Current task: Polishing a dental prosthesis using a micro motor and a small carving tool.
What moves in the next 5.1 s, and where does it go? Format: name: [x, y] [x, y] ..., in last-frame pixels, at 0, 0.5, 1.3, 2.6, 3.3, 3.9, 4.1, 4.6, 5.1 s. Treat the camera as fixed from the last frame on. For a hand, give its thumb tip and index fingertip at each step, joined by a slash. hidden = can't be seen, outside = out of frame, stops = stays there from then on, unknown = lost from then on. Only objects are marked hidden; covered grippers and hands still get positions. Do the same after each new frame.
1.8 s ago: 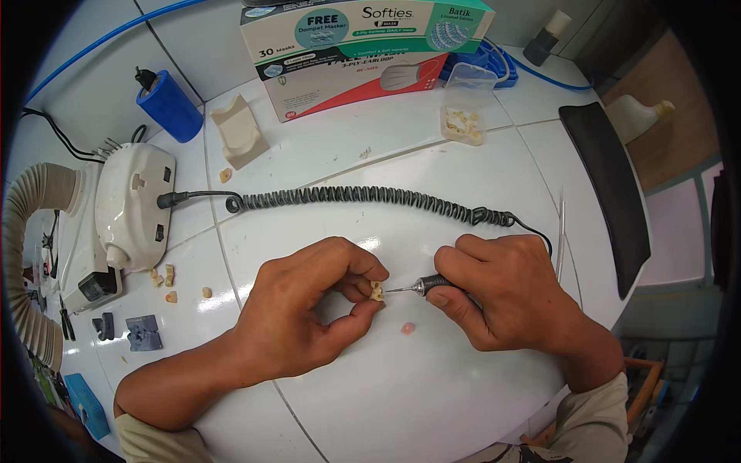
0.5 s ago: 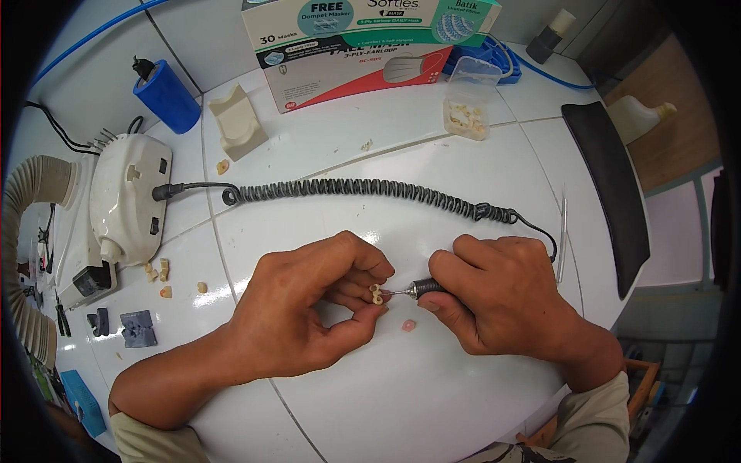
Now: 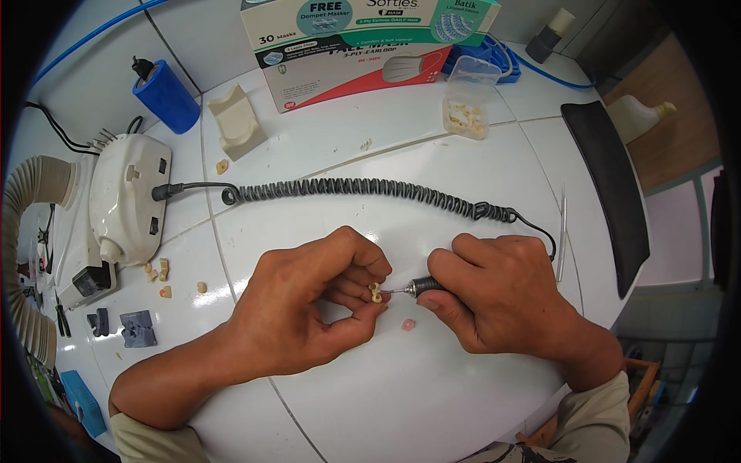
small ivory dental bridge: [375, 292] [375, 292] [373, 292] [377, 288] [378, 290] [403, 289] [403, 289] [380, 273] [354, 257]
black micromotor handpiece with coiled cord: [425, 286] [425, 287] [424, 287] [429, 282] [430, 282] [427, 285] [448, 245] [435, 229] [441, 243]
left hand: [371, 310]/[375, 276] [371, 312]/[374, 274] [372, 313]/[373, 273] [368, 302]/[374, 278] [368, 301]/[372, 282] [368, 301]/[370, 260] [366, 298]/[365, 256] [350, 305]/[399, 294] [346, 257]/[363, 251]
right hand: [418, 300]/[453, 287] [419, 302]/[452, 285] [417, 303]/[450, 288] [423, 295]/[453, 280] [422, 294]/[453, 279] [423, 297]/[454, 280] [433, 266]/[461, 250] [426, 240]/[451, 225] [429, 259]/[458, 240]

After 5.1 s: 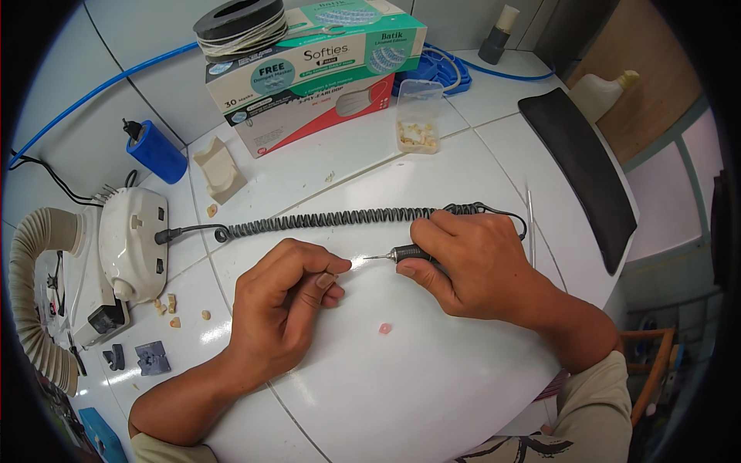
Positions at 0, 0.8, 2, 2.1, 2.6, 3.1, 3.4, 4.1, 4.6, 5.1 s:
small ivory dental bridge: [332, 275] [348, 291] [349, 300] [350, 302] [355, 301] stops
black micromotor handpiece with coiled cord: [409, 253] [411, 272] [405, 286] [404, 286] [401, 292] stops
left hand: [324, 276]/[339, 270] [349, 304]/[348, 278] [346, 307]/[345, 293] [350, 309]/[347, 294] [348, 311]/[351, 295] [344, 311]/[345, 300] [346, 313]/[342, 300] [347, 312]/[339, 300] [344, 311]/[340, 302] [348, 313]/[342, 306]
right hand: [399, 269]/[426, 248] [402, 289]/[433, 268] [396, 302]/[432, 280] [396, 303]/[432, 280] [394, 308]/[430, 288] stops

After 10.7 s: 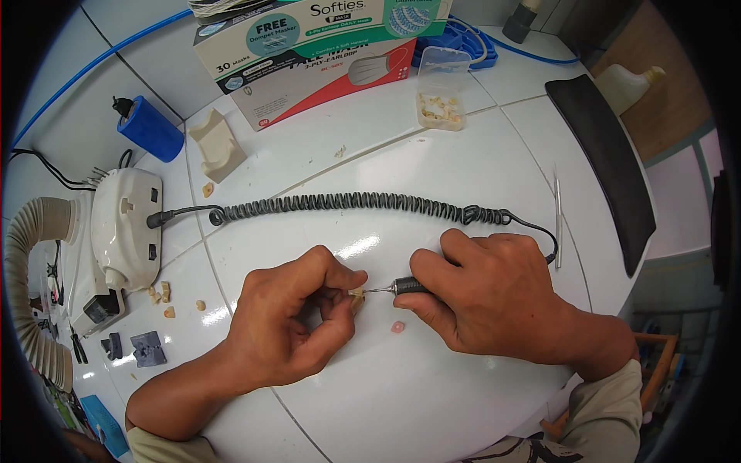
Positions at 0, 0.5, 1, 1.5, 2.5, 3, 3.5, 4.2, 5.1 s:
small ivory dental bridge: [357, 294] [354, 294] [353, 294] [354, 294] [350, 290] [345, 272] [346, 273] [352, 277] [359, 289]
black micromotor handpiece with coiled cord: [409, 286] [410, 286] [411, 285] [411, 288] [421, 272] [420, 276] stops
left hand: [346, 303]/[346, 288] [344, 304]/[344, 289] [341, 304]/[347, 287] [339, 305]/[348, 291] [352, 300]/[336, 287] [338, 277]/[336, 269] [337, 286]/[339, 268] [342, 288]/[349, 259] [350, 302]/[351, 283]
right hand: [404, 302]/[441, 284] [405, 302]/[441, 284] [404, 302]/[441, 284] [405, 306]/[441, 285] [410, 290]/[448, 271] stops

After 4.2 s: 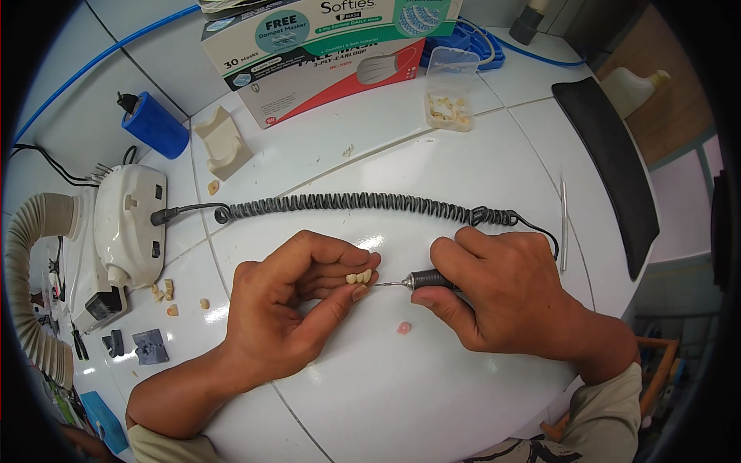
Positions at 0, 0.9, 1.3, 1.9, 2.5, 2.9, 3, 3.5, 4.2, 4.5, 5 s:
small ivory dental bridge: [359, 277] [366, 289] [366, 291] [367, 290] [365, 293] [365, 295] stops
left hand: [349, 288]/[356, 259] [356, 302]/[357, 283] [360, 302]/[361, 282] [354, 299]/[367, 281] [351, 296]/[373, 282] [352, 296]/[372, 284] [352, 297]/[371, 284] [351, 296]/[368, 284] [352, 297]/[360, 286] [353, 301]/[351, 297] [355, 300]/[348, 303]

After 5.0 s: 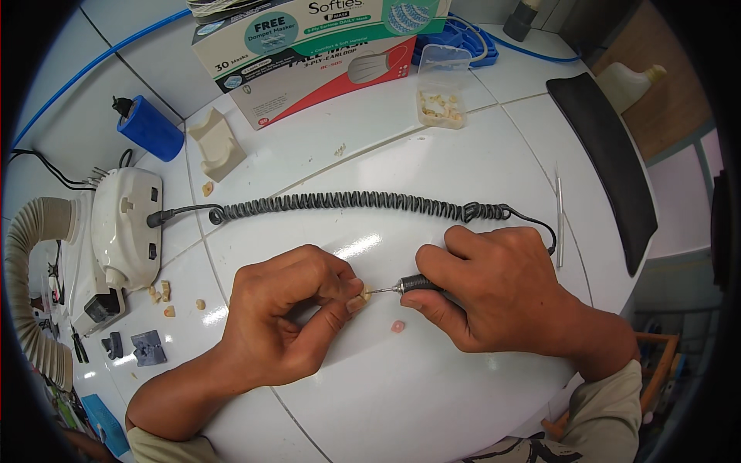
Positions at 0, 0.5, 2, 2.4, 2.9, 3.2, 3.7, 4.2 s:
left hand: [348, 299]/[341, 303] [342, 308]/[324, 312] [341, 308]/[320, 313] [342, 310]/[328, 310] stops

